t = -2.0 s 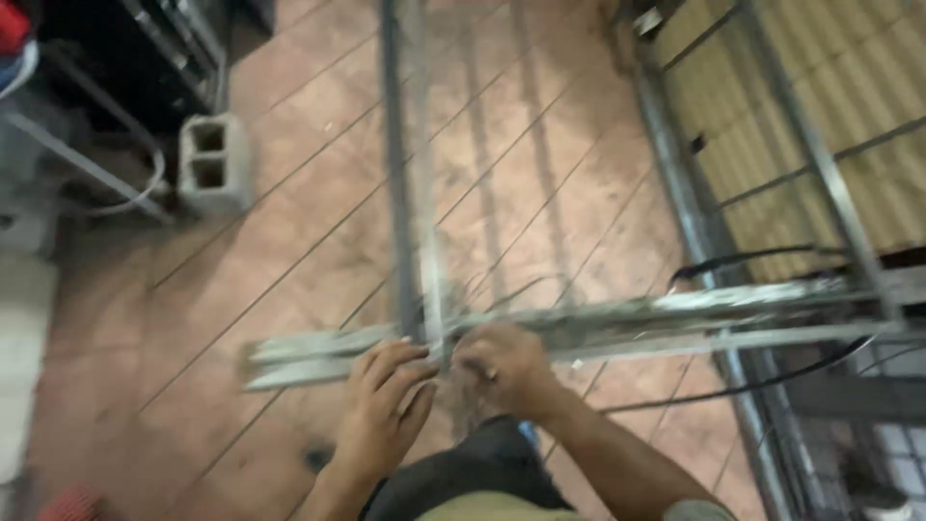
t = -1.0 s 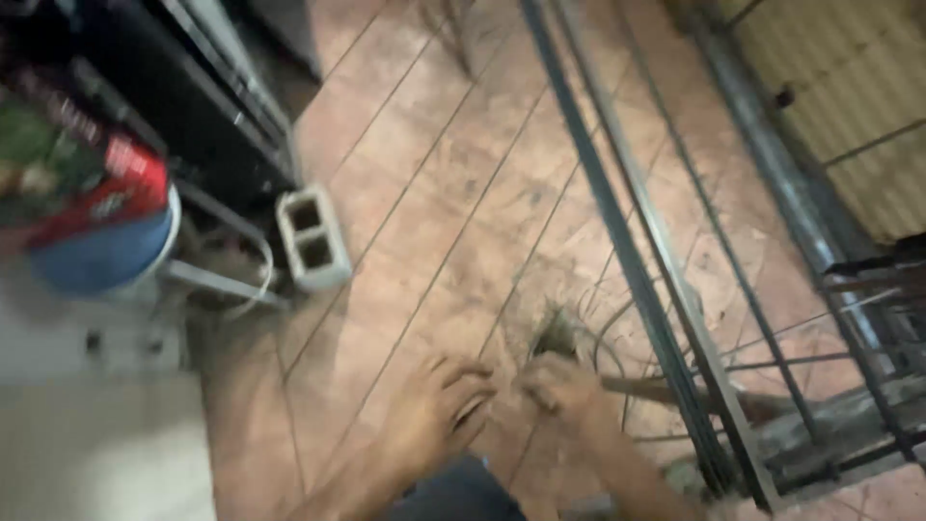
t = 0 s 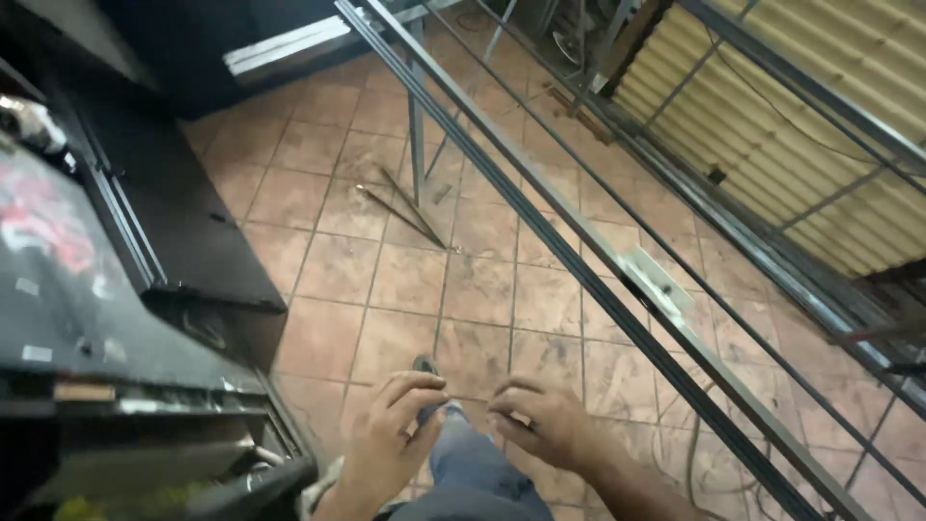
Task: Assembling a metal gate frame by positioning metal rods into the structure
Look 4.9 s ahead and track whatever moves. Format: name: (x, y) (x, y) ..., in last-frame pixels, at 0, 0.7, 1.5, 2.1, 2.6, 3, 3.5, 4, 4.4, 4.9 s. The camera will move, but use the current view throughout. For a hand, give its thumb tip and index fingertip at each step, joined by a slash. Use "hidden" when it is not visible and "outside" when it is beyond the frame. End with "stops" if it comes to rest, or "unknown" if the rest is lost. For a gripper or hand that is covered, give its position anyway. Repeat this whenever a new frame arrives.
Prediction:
bunch of short metal rods: hidden outside outside outside outside outside outside (503, 24) (506, 1) outside
left hand: (444, 404)/(450, 395) (328, 81)/(330, 82) outside outside outside outside outside outside outside outside
right hand: (487, 411)/(487, 409) (351, 78)/(356, 86) outside outside outside outside outside outside outside outside

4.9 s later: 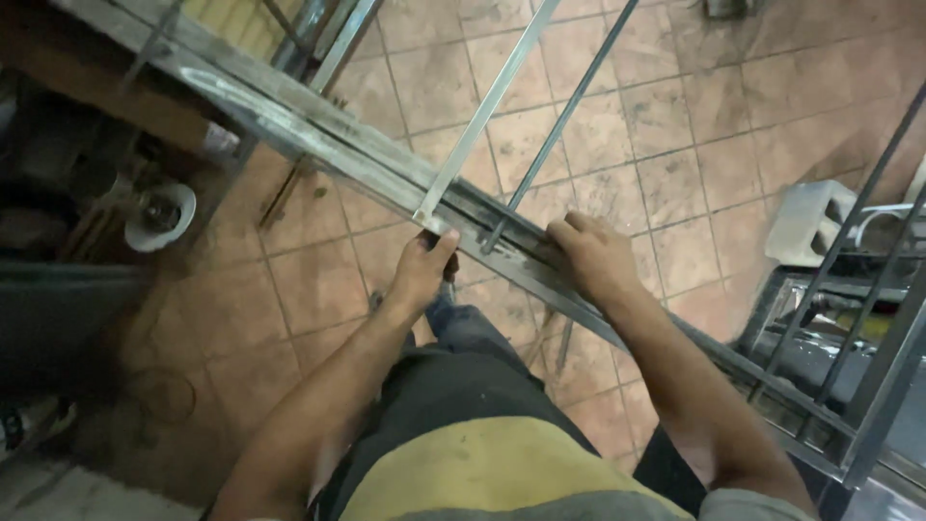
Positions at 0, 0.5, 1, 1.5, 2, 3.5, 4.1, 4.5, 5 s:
bunch of short metal rods: (644, 304) (650, 321) (646, 325) (639, 317) (640, 326) (521, 274) stops
left hand: (456, 235)/(457, 267) (524, 218)/(506, 211) (537, 174)/(516, 181) (540, 176)/(518, 177) (537, 203)/(526, 192) (764, 435)/(772, 421) (739, 421)/(750, 412) (740, 413)/(739, 400) (774, 345)/(754, 345)
right hand: (549, 251)/(553, 234) (533, 255)/(544, 233) (546, 250)/(556, 229) (543, 246)/(553, 233) (535, 247)/(551, 239) (825, 456)/(833, 462) (776, 434)/(790, 427) (803, 450)/(819, 448) (762, 429)/(781, 420)

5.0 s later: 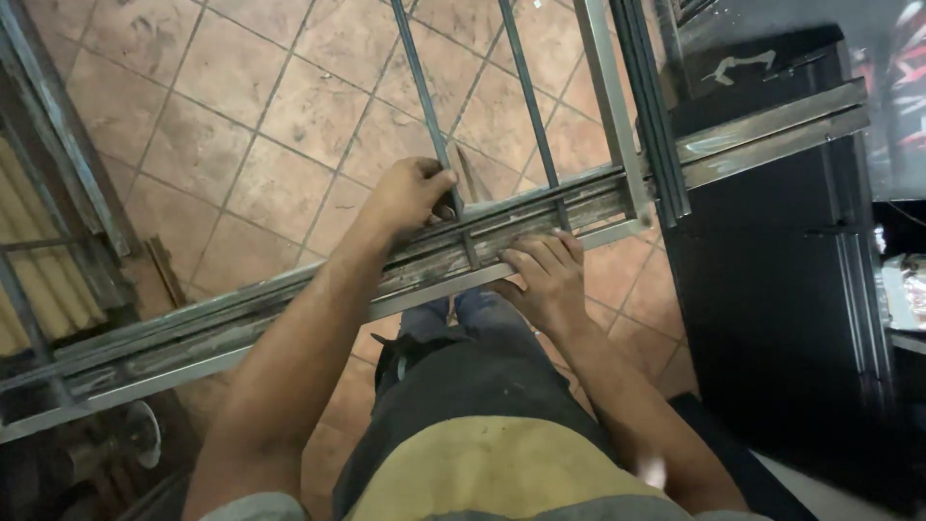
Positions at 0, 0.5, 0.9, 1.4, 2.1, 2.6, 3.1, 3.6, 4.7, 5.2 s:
left hand: (452, 176)/(450, 187) (486, 175)/(462, 178) (708, 218)/(687, 211) (757, 236)/(746, 247) outside outside outside outside outside unknown
right hand: (482, 284)/(500, 254) (552, 266)/(561, 242) (703, 155)/(705, 143) (747, 158)/(737, 132) outside outside outside outside outside outside

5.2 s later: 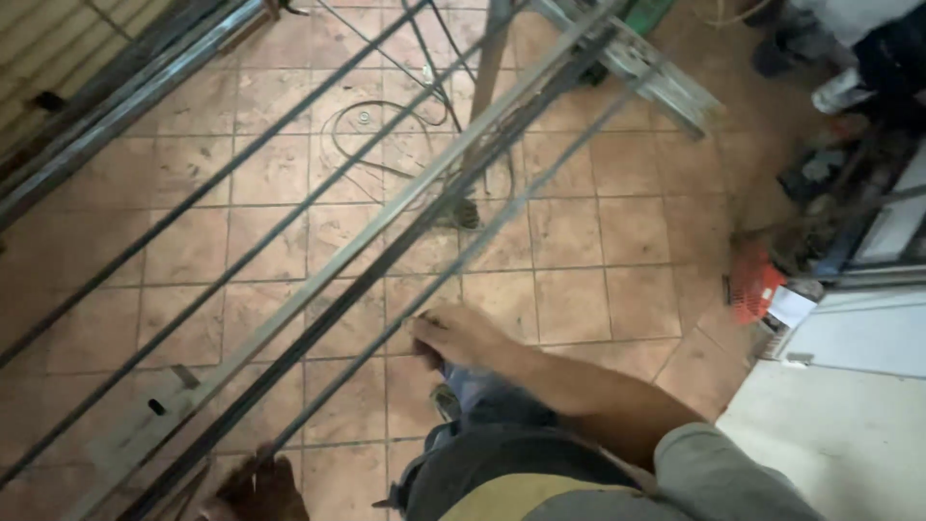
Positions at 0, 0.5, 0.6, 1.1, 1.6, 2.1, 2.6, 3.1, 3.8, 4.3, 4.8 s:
long dark metal rod: (398, 323) (572, 264) (636, 228) (727, 81) outside outside outside (508, 20) (481, 177) (302, 217) (134, 252)
right hand: (402, 328)/(410, 364) (731, 232)/(722, 210) (788, 187)/(792, 173) (880, 8)/outside outside outside outside outside (687, 40)/(660, 33) (492, 29)/(482, 27) (370, 49)/(357, 37)

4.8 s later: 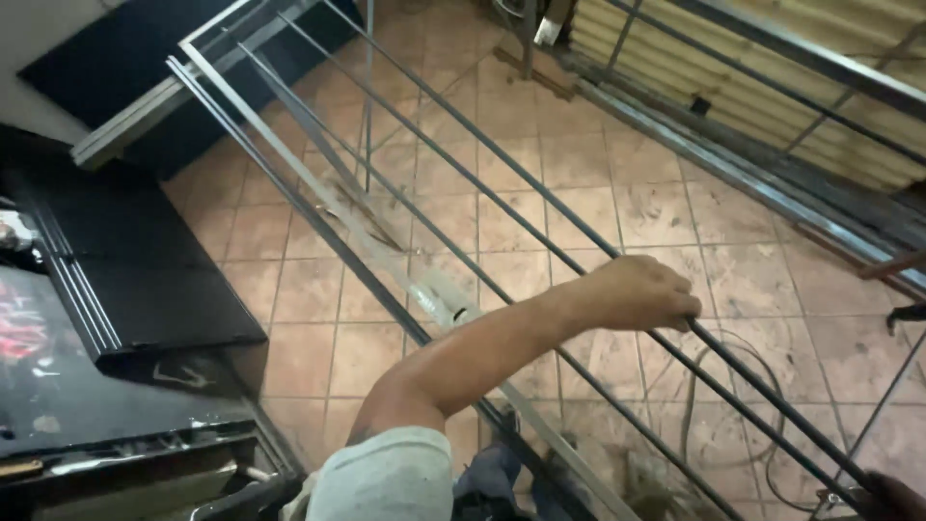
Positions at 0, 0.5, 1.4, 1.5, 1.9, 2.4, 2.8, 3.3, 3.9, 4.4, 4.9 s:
long dark metal rod: (572, 217) (559, 181) (554, 179) (552, 178) (563, 195) (659, 273) (777, 336) (822, 370) stops
left hand: (688, 333)/(689, 313) (639, 252)/(624, 239) (628, 241)/(613, 229) (627, 239)/(614, 224) (626, 260)/(629, 238) (670, 282)/(679, 269) (884, 464)/(913, 447) outside outside outside outside
right hand: (873, 436)/(886, 417) (766, 347)/(773, 338) (744, 340)/(757, 323) (743, 334)/(758, 319) (692, 300)/(695, 303) (767, 365)/(799, 349) outside outside outside outside outside

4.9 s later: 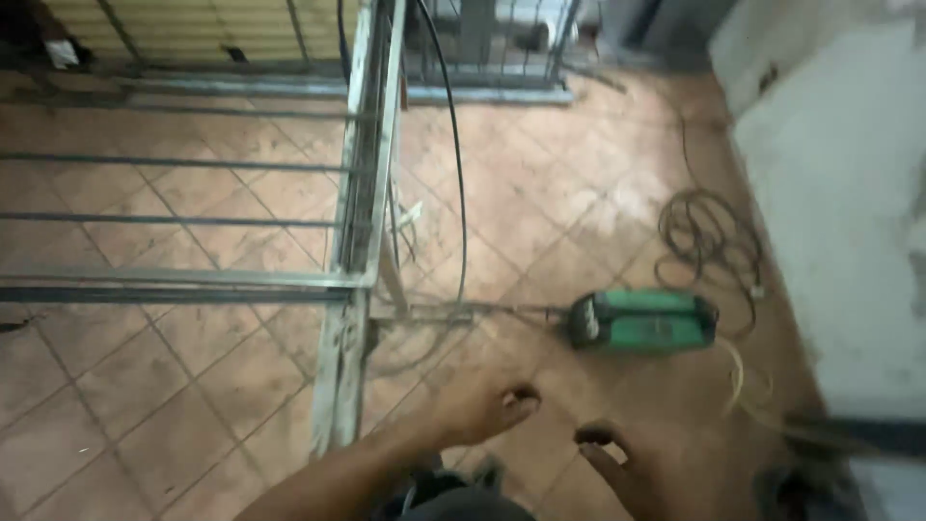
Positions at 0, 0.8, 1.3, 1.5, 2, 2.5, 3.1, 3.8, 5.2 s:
short metal cross rod: (373, 123) (373, 123) (378, 88) (374, 111) (383, 86) (386, 91) (393, 73) (386, 100) (384, 102)
left hand: (532, 402)/(529, 402) (474, 137)/(480, 140) (373, 118)/(354, 120) (374, 134)/(359, 134) (357, 129)/(362, 129) (363, 123)/(366, 125) (365, 125)/(367, 130) (348, 110)/(344, 128) (364, 199)/(361, 221)
right hand: (581, 444)/(583, 440) (518, 116)/(510, 116) (378, 36)/(365, 20) (384, 41)/(371, 32) outside (379, 18)/(378, 6) (386, 14)/(384, 2) (389, 87)/(367, 73) (384, 92)/(377, 85)

